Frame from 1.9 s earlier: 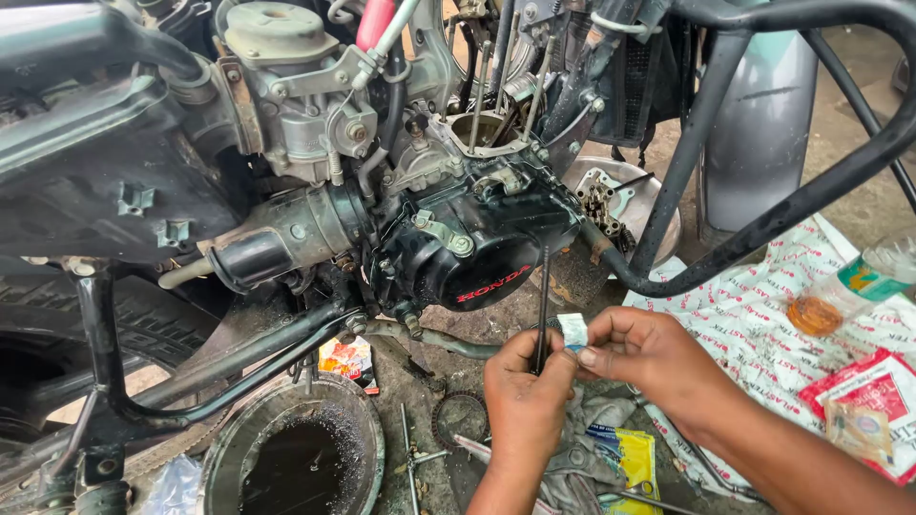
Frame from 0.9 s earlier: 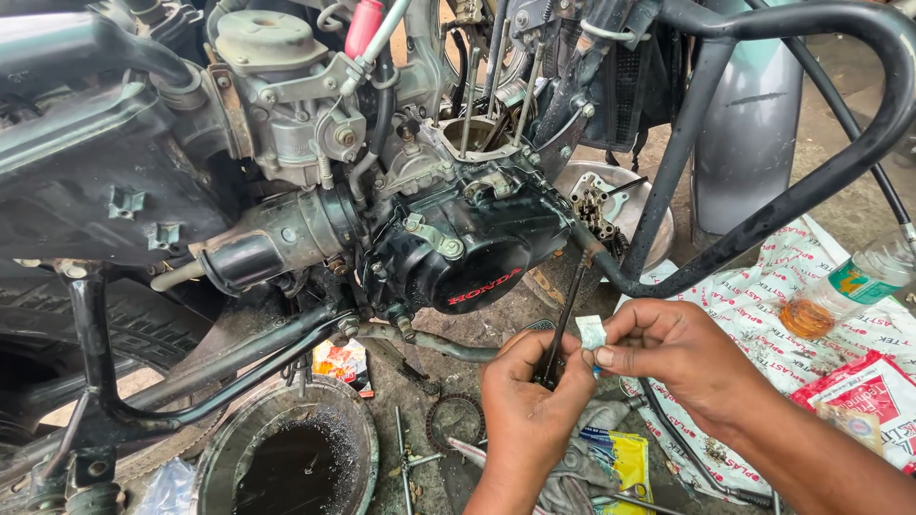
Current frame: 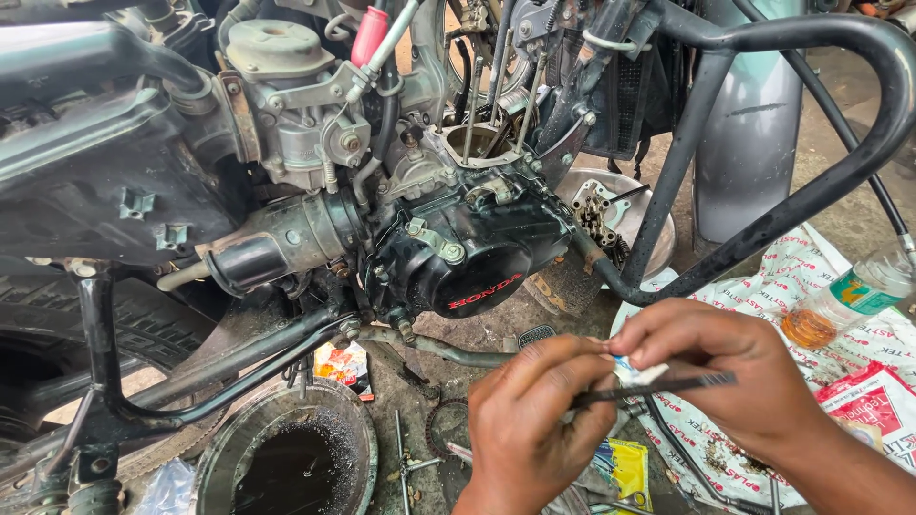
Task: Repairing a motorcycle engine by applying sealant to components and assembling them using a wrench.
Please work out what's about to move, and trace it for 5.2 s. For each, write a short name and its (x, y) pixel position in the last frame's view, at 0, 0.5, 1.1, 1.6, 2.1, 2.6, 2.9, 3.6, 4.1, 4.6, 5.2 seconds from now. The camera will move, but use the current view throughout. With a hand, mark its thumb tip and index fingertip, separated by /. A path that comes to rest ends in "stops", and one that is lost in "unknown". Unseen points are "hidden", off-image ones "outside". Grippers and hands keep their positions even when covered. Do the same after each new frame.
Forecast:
small white and blue sealant tube: (631, 369) (618, 367) (605, 364) (606, 378) (608, 391) (592, 381) (597, 387) (521, 336) (464, 329) (451, 321) (467, 325)
long black metal shaft with gear end: (623, 392) (615, 390) (562, 351) (563, 349) (561, 351) (540, 345) (548, 348) (499, 348) (531, 369) (535, 370) (543, 378)
left hand: (610, 390)/(599, 367) (604, 402)/(603, 376) (591, 374)/(582, 380) (593, 382)/(583, 390) (596, 381)/(589, 391) (574, 372)/(572, 379) (576, 376)/(576, 382) (506, 347)/(527, 351) (453, 334)/(482, 340) (442, 330)/(464, 344) (454, 331)/(471, 348)
right hand: (643, 383)/(640, 366) (656, 413)/(632, 375) (634, 350)/(612, 355) (624, 361)/(607, 367) (630, 362)/(607, 369) (620, 396)/(587, 356) (626, 389)/(592, 368) (579, 414)/(597, 344) (578, 414)/(589, 355) (586, 429)/(589, 389) (618, 467)/(617, 390)

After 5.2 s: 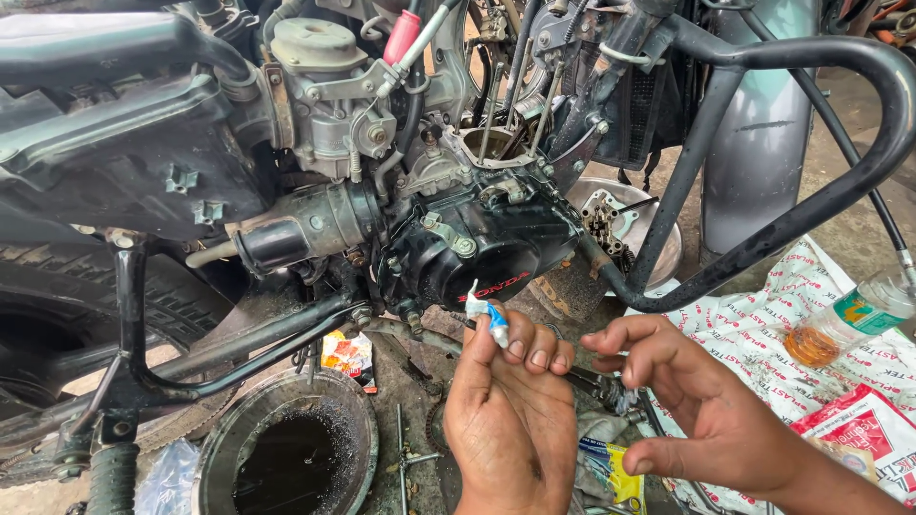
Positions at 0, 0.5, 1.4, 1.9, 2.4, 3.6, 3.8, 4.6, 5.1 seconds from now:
small white and blue sealant tube: (490, 315) (475, 315) (506, 320) (615, 369) (569, 348) (520, 323) (517, 324) (489, 318) (514, 310)
left hand: (477, 320)/(493, 337) (471, 319)/(487, 329) (483, 326)/(506, 329) (586, 372)/(608, 337) (543, 358)/(566, 325) (502, 339)/(517, 316) (499, 340)/(514, 320) (477, 333)/(494, 336) (501, 328)/(513, 329)
right hand: (629, 460)/(632, 386) (666, 469)/(632, 390) (646, 487)/(639, 401) (661, 495)/(664, 410) (696, 501)/(663, 422) (666, 457)/(640, 383) (653, 490)/(638, 402) (645, 416)/(673, 393) (636, 436)/(643, 391)

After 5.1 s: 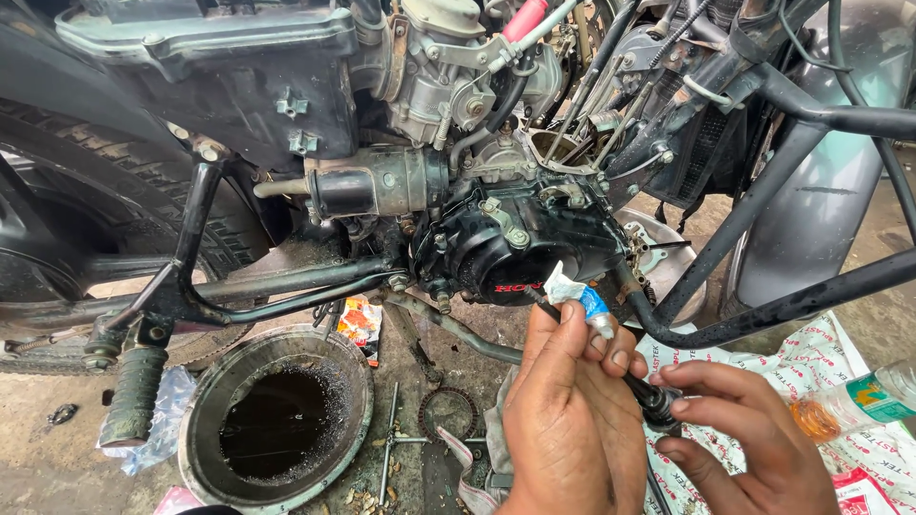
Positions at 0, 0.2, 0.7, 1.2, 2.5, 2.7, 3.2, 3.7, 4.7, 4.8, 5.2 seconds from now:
small white and blue sealant tube: (582, 298) (582, 301) (592, 303) (603, 304) (689, 386) (687, 381) (668, 377) (668, 392) (659, 399) (659, 398) (678, 393)
long black metal shaft with gear end: (615, 363) (615, 363) (618, 363) (620, 363) (643, 375) (625, 371) (613, 366) (615, 374) (604, 377) stops
left hand: (566, 312)/(578, 316) (568, 312)/(581, 314) (575, 316)/(586, 321) (586, 315)/(594, 306) (696, 406)/(677, 402) (684, 390)/(671, 391) (662, 382)/(663, 378) (660, 390)/(664, 390) (671, 405)/(644, 409) (671, 407)/(644, 409) (669, 401)/(655, 405)
right hand: (658, 449)/(679, 405) (657, 440)/(667, 422) (665, 439)/(678, 432) (666, 440)/(688, 428) (735, 374)/(716, 349) (726, 365)/(720, 349) (708, 365)/(701, 349) (704, 383)/(691, 358) (699, 402)/(705, 389) (694, 401)/(706, 390) (708, 388)/(699, 370)

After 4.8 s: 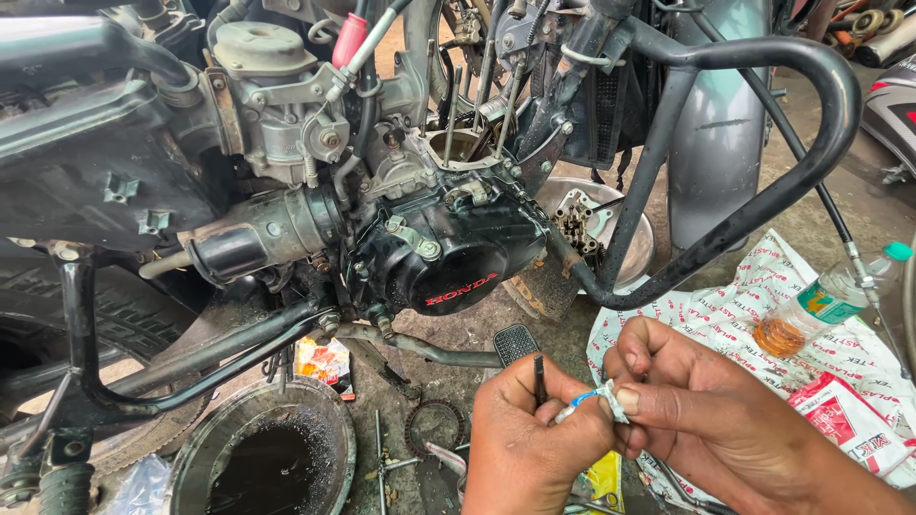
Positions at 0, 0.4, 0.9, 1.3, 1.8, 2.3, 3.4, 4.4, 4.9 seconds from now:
small white and blue sealant tube: (597, 398) (613, 389) (602, 401) (606, 382) (593, 385) (594, 421) (468, 358) (447, 359) (432, 349)
long black metal shaft with gear end: (541, 389) (542, 386) (537, 388) (538, 384) (523, 386) (541, 400) (500, 381) (473, 376) (481, 379)
left hand: (610, 404)/(585, 413) (607, 398)/(596, 404) (604, 400)/(577, 411) (590, 391)/(589, 387) (579, 385)/(574, 397) (581, 394)/(579, 407) (454, 347)/(467, 354) (428, 351)/(438, 351) (414, 350)/(434, 353)
right hand: (627, 395)/(641, 376) (634, 380)/(629, 358) (628, 399)/(628, 375) (629, 374)/(620, 343) (630, 394)/(612, 351) (649, 410)/(606, 401) (613, 502)/(568, 413) (567, 484)/(547, 388) (561, 478)/(552, 393)

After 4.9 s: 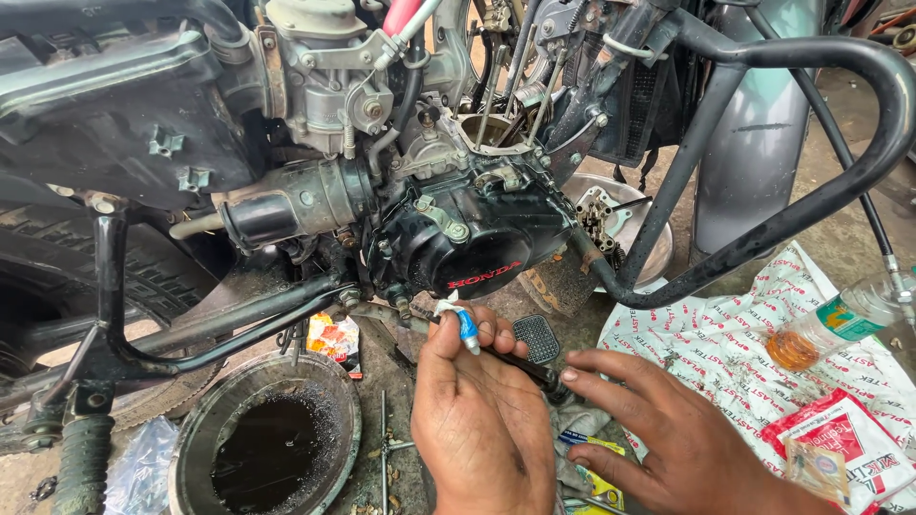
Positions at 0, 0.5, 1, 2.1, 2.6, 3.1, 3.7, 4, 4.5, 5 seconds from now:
small white and blue sealant tube: (461, 322) (478, 322) (475, 316) (476, 309) (469, 317) (478, 315) (644, 361) (681, 380) (673, 373) (653, 393)
long black metal shaft with gear end: (508, 355) (544, 373) (545, 366) (543, 375) (538, 380) (542, 382) (586, 359) (626, 368) (611, 370) (594, 388)
left hand: (444, 321)/(463, 325) (456, 331)/(481, 337) (447, 319)/(480, 334) (460, 314)/(475, 334) (453, 320)/(472, 336) (462, 322)/(475, 345) (637, 367)/(626, 372) (671, 390)/(647, 382) (669, 393)/(647, 377) (638, 409)/(629, 405)
right hand: (575, 459)/(573, 376) (593, 434)/(600, 378) (600, 437)/(611, 378) (610, 452)/(606, 388) (600, 469)/(605, 410) (608, 484)/(612, 402) (685, 386)/(673, 314) (707, 398)/(682, 341) (719, 371)/(687, 317) (701, 382)/(672, 329)

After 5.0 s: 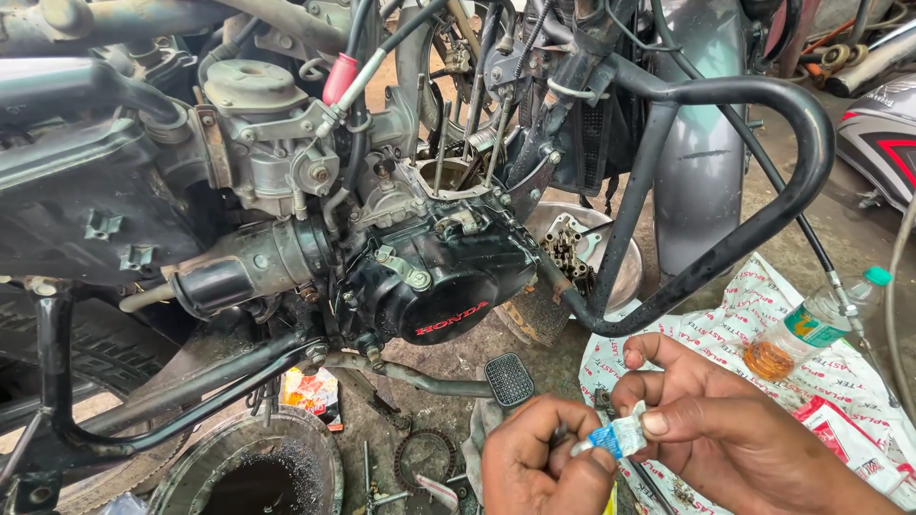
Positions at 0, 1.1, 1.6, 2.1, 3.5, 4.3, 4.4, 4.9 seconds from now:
small white and blue sealant tube: (614, 435) (608, 403) (599, 376) (586, 387) (604, 404) (615, 422) (614, 422) (592, 418)
long black metal shaft with gear end: (557, 435) (547, 423) (543, 413) (534, 417) (554, 431) (535, 413) (535, 412) (540, 452)
left hand: (601, 454)/(592, 450) (601, 433)/(588, 417) (611, 419)/(596, 402) (588, 416)/(577, 415) (603, 431)/(589, 441) (591, 404)/(577, 411) (591, 401)/(578, 411) (564, 396)/(558, 400)
right hand: (657, 421)/(629, 366) (637, 391)/(628, 352) (629, 396)/(621, 370) (607, 418)/(608, 415) (623, 416)/(612, 401) (631, 432)/(612, 411) (630, 432)/(608, 414) (612, 422)/(595, 406)

